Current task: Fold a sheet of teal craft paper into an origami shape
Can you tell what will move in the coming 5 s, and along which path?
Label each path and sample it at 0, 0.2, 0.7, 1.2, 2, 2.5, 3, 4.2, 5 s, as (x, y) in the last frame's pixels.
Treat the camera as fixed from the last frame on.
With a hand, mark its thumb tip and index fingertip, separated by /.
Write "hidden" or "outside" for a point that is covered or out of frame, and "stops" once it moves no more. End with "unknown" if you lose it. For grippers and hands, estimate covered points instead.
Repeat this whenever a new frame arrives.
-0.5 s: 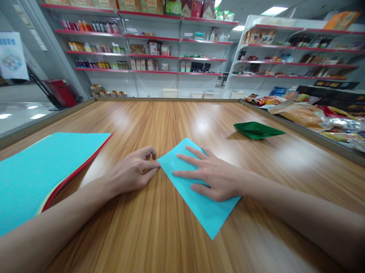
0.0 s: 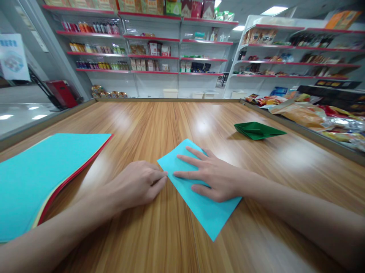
left hand: (165, 178)/(159, 188) (165, 176)/(164, 182) (153, 164)/(149, 174) (152, 158)/(149, 159) (161, 187)/(176, 188) (161, 187)/(177, 187) stops

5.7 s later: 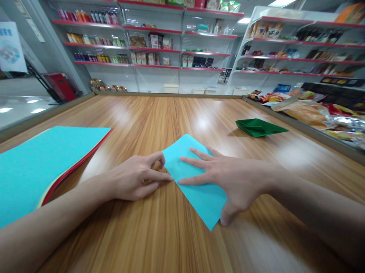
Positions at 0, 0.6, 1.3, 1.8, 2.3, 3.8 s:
folded teal paper sheet: (197, 177) (197, 178) (205, 189) (204, 187) (205, 196) (201, 188)
left hand: (157, 181)/(174, 182) (159, 181)/(175, 181) (159, 180)/(174, 180) (159, 181)/(173, 181) (158, 180)/(173, 180) (164, 177)/(176, 175)
right hand: (223, 223)/(182, 184) (209, 212)/(180, 186) (193, 205)/(191, 159) (192, 203)/(188, 157) (187, 206)/(194, 163) (211, 256)/(180, 221)

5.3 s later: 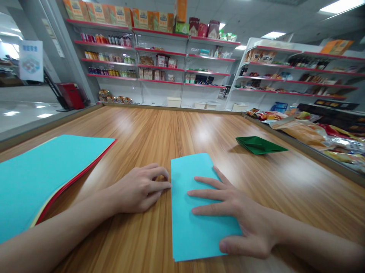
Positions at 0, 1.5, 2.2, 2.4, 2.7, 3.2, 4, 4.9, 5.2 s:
right hand: (224, 256)/(194, 216) (222, 266)/(189, 217) (220, 267)/(188, 215) (220, 267)/(187, 216) (220, 267)/(187, 218) stops

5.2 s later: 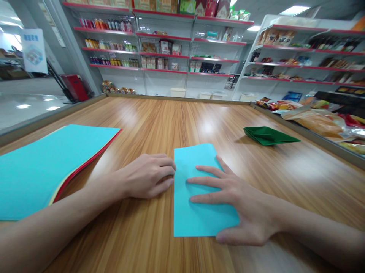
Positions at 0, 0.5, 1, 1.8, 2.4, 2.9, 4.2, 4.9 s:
left hand: (173, 180)/(174, 179) (169, 177)/(168, 180) (170, 177)/(172, 180) (168, 177)/(173, 179) (169, 176)/(173, 179) (175, 184)/(168, 182) (196, 220)/(183, 179) (198, 221)/(185, 178)

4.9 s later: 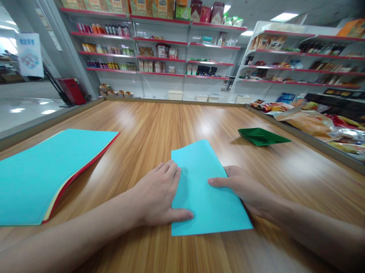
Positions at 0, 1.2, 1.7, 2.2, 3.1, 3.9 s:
folded teal paper sheet: (203, 188) (214, 209) (220, 215) (220, 216) (218, 217) (211, 205)
left hand: (194, 218)/(182, 178) (199, 239)/(190, 196) (170, 177)/(172, 181) (170, 178)/(170, 183) (198, 213)/(182, 186) (190, 187)/(183, 167)
right hand: (208, 181)/(199, 172) (206, 192)/(198, 169) (205, 198)/(194, 174) (205, 199)/(193, 175) (202, 198)/(191, 173) (211, 164)/(207, 165)

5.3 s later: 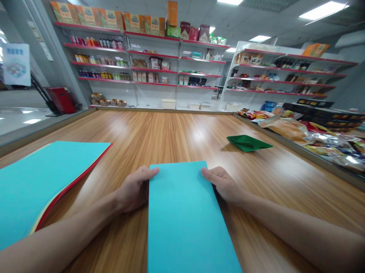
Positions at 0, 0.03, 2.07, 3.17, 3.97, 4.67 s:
folded teal paper sheet: (186, 216) (188, 218) (171, 145) (168, 140) (171, 164) (170, 174)
left hand: (161, 167)/(160, 189) (159, 163)/(161, 188) (133, 128)/(151, 137) (162, 147)/(161, 142) (165, 152)/(166, 156) (166, 158)/(165, 161)
right hand: (202, 170)/(215, 188) (201, 174)/(215, 190) (195, 146)/(198, 159) (185, 159)/(194, 173) (187, 157)/(193, 167) (195, 144)/(195, 153)

